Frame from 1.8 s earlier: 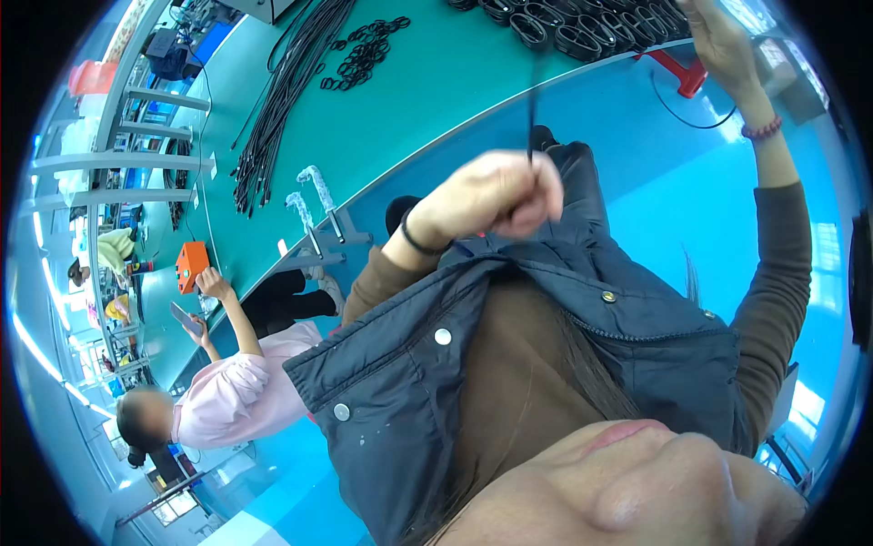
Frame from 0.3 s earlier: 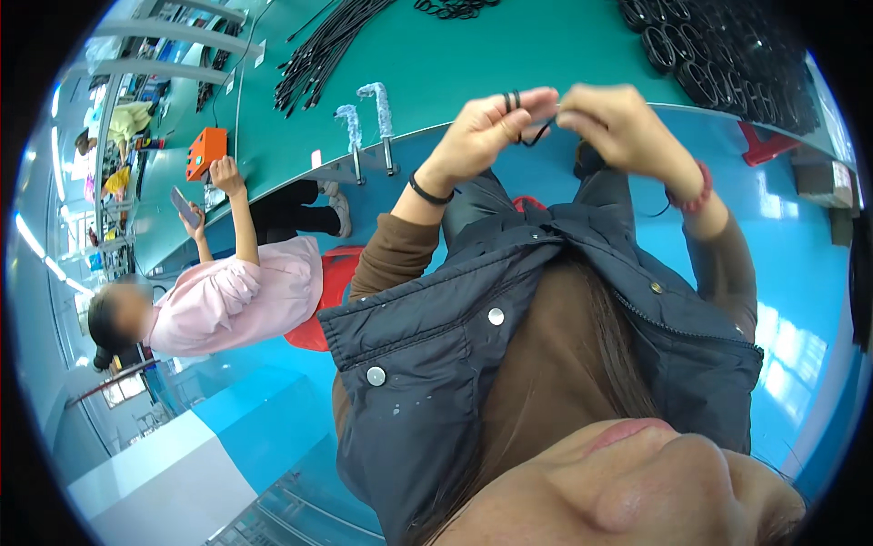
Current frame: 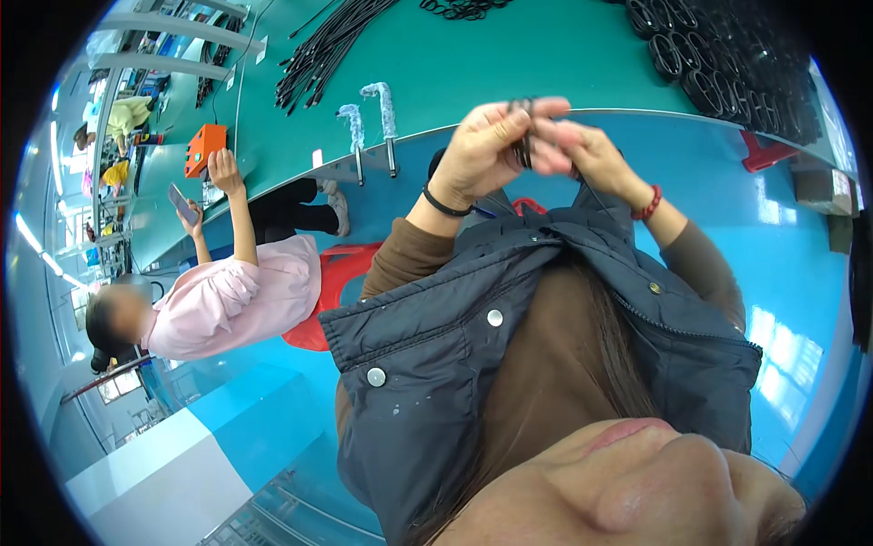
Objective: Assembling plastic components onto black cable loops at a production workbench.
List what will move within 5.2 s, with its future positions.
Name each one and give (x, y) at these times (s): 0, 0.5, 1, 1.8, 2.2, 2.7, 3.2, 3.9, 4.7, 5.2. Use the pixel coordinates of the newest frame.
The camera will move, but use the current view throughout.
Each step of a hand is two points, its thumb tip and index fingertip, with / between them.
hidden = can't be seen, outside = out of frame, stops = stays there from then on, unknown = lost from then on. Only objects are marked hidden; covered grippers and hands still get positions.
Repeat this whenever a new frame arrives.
black cable: (522, 136) (536, 149) (474, 102) (483, 123) (464, 99) (504, 115) (514, 116) (532, 118) (535, 104) (539, 109)
left hand: (515, 121)/(559, 113) (544, 149)/(569, 136) (478, 95)/(488, 66) (485, 121)/(511, 94) (468, 94)/(472, 64) (513, 120)/(530, 108) (519, 117)/(538, 106) (526, 105)/(540, 95) (530, 107)/(548, 105) (544, 134)/(552, 132)
right hand: (558, 139)/(545, 142) (560, 108)/(555, 105) (569, 188)/(563, 179) (540, 128)/(529, 126) (557, 174)/(545, 164) (519, 81)/(496, 77) (531, 76)/(490, 102) (504, 90)/(494, 103) (511, 84)/(501, 94) (527, 99)/(504, 90)

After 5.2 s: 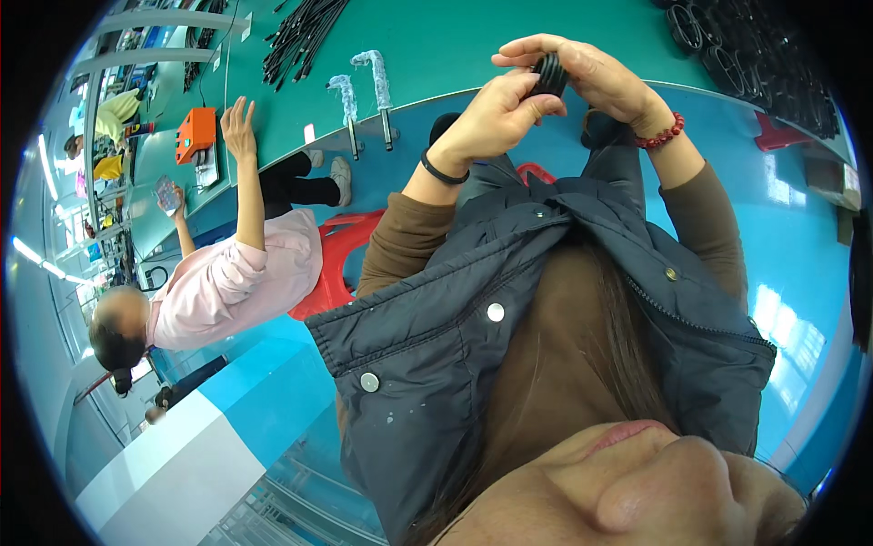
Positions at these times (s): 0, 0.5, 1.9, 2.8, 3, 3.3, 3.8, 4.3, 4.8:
black cable: (548, 75) (543, 62) (494, 54) (416, 50) (398, 42) (392, 22) (428, 26) (427, 34) (411, 35)
small black band: hidden hidden hidden hidden outside (440, 31) (459, 39) (473, 29) (454, 66)
left hand: (554, 102)/(563, 100) (550, 95)/(556, 91) (505, 74)/(512, 67) (430, 63)/(436, 60) (416, 49)/(423, 49) (407, 21)/(419, 21) (449, 33)/(451, 37) (447, 41)/(448, 42) (431, 36)/(435, 38)
right hand: (536, 64)/(510, 53) (524, 82)/(502, 65) (503, 51)/(484, 34) outside outside (444, 32)/(447, 40) (458, 51)/(462, 53) (474, 31)/(478, 36) (456, 70)/(459, 72)

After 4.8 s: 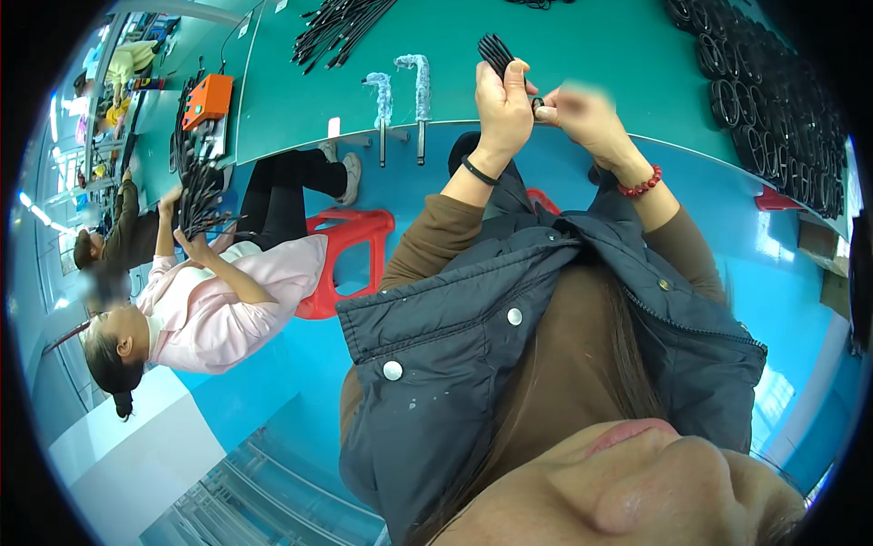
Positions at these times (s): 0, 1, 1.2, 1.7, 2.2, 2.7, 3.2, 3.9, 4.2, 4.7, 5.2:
black cable: (498, 59) (508, 67) (518, 68) (587, 125) (559, 97) (591, 112) (600, 109) (606, 113) (604, 109) (594, 142) (581, 140)
small black band: (537, 106) (549, 122) (554, 125) (579, 135) (560, 94) (591, 111) (600, 109) hidden hidden hidden hidden
left hand: (520, 67)/(521, 68) (522, 69)/(530, 80) (533, 77)/(540, 88) (590, 146)/(595, 131) (568, 120)/(579, 120) (575, 124)/(586, 114) (590, 136)/(600, 127) (597, 152)/(599, 141) (598, 148)/(601, 136) (571, 111)/(587, 85) (572, 128)/(590, 93)
right hand: (540, 113)/(541, 114) (566, 126)/(552, 119) (564, 141)/(545, 121) (596, 120)/(554, 81) (619, 79)/(599, 59) (583, 87)/(558, 81) (592, 75)/(574, 78) (606, 105)/(575, 80) (596, 117)/(565, 85) (583, 150)/(564, 125) (573, 163)/(557, 145)

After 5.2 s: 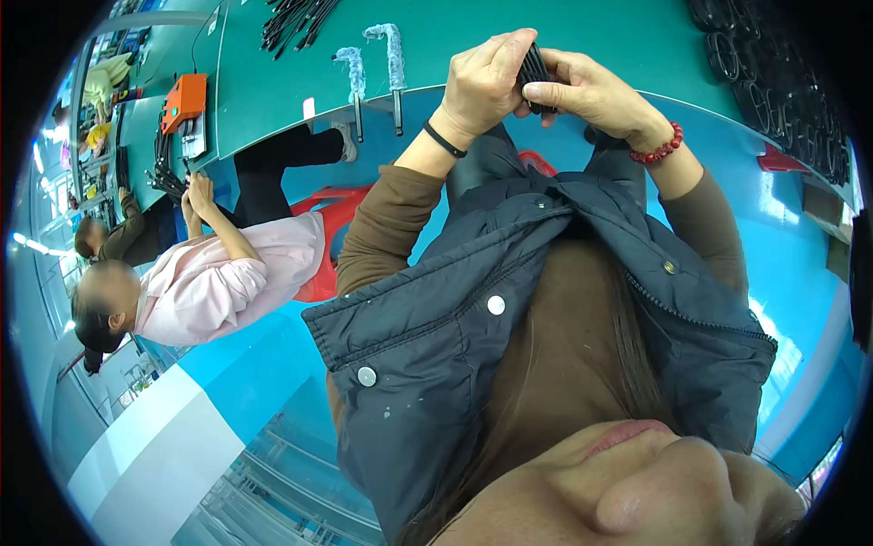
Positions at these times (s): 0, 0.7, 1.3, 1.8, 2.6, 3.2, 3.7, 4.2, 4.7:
black cable: (535, 75) (546, 63) (548, 63) (551, 69) (608, 40) (660, 39) (646, 42) (637, 49) (632, 46)
left hand: (529, 68)/(536, 31) (535, 77)/(539, 67) (546, 83)/(544, 68) (541, 78)/(542, 60) (532, 83)/(537, 73) (640, 36)/(656, 16) (616, 51)/(628, 43) (619, 29)/(626, 41) (613, 30)/(622, 36)
right hand: (526, 94)/(513, 83) (542, 68)/(525, 58) (543, 69)/(526, 58) (546, 82)/(526, 64) (612, 44)/(597, 21) (680, 58)/outside (658, 68)/(625, 8) (637, 78)/(621, 21) (625, 74)/(618, 23)

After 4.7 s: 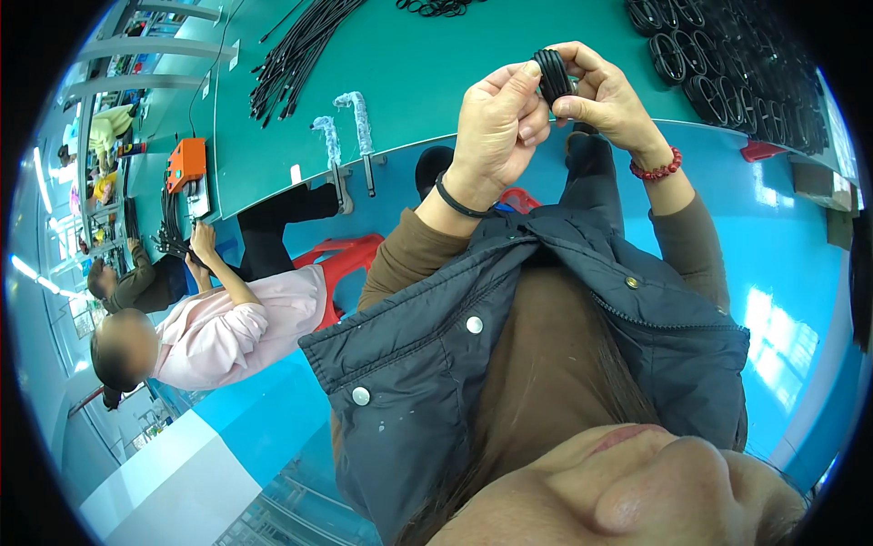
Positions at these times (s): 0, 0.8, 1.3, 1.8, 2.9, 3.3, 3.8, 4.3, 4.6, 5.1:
black cable: (552, 79) outside hidden hidden hidden hidden hidden hidden hidden hidden
black cable: outside outside outside outside outside outside outside hidden (627, 59) outside
left hand: (528, 70)/(540, 73) (537, 71)/(536, 71) (514, 122)/(518, 106) outside outside (167, 111)/(167, 95) (193, 148)/(188, 142) (270, 131)/(269, 123) (495, 132)/(498, 128) (590, 210)/(592, 212)
right hand: (552, 108)/(541, 59) (629, 5)/outside unknown

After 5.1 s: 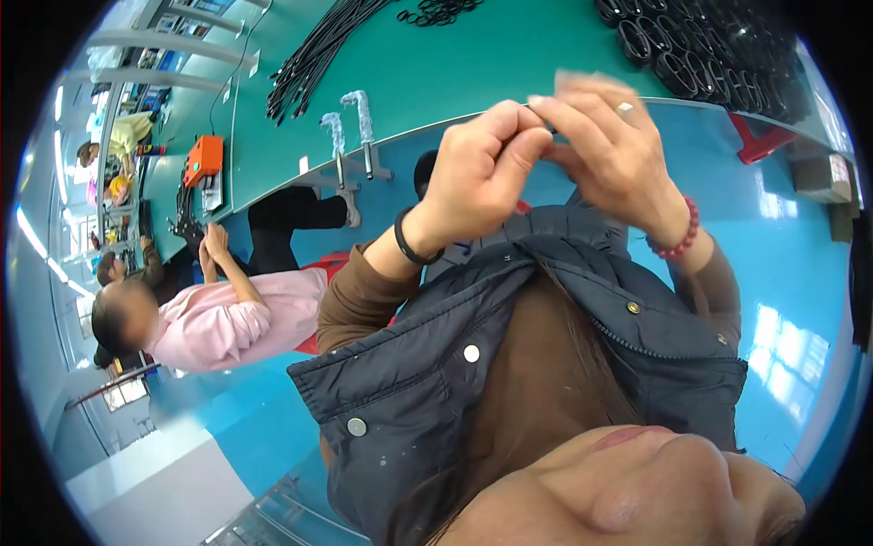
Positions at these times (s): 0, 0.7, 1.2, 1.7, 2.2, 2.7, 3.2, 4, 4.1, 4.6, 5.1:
black cable: (543, 123) (497, 58) (482, 99) (450, 134) (441, 132) (485, 142) (426, 105) (445, 110) (462, 117) (477, 122) (497, 112)
left hand: (541, 140)/(546, 144) (458, 167)/(487, 205) (485, 126)/(526, 118) (416, 83)/(443, 61) (438, 109)/(482, 96) (500, 141)/(523, 131) (438, 100)/(452, 74) (460, 108)/(471, 85) (481, 122)/(492, 102) (505, 134)/(519, 127) (489, 116)/(497, 104)
right hand: (554, 128)/(543, 84) (559, 66)/(554, 57) (515, 85)/(515, 91) (524, 180)/(521, 176) (514, 157)/(512, 162) (510, 107)/(513, 109) (532, 178)/(536, 177) (536, 176)/(532, 168) (521, 142)/(510, 128) (492, 113)/(472, 122) (484, 96)/(482, 114)

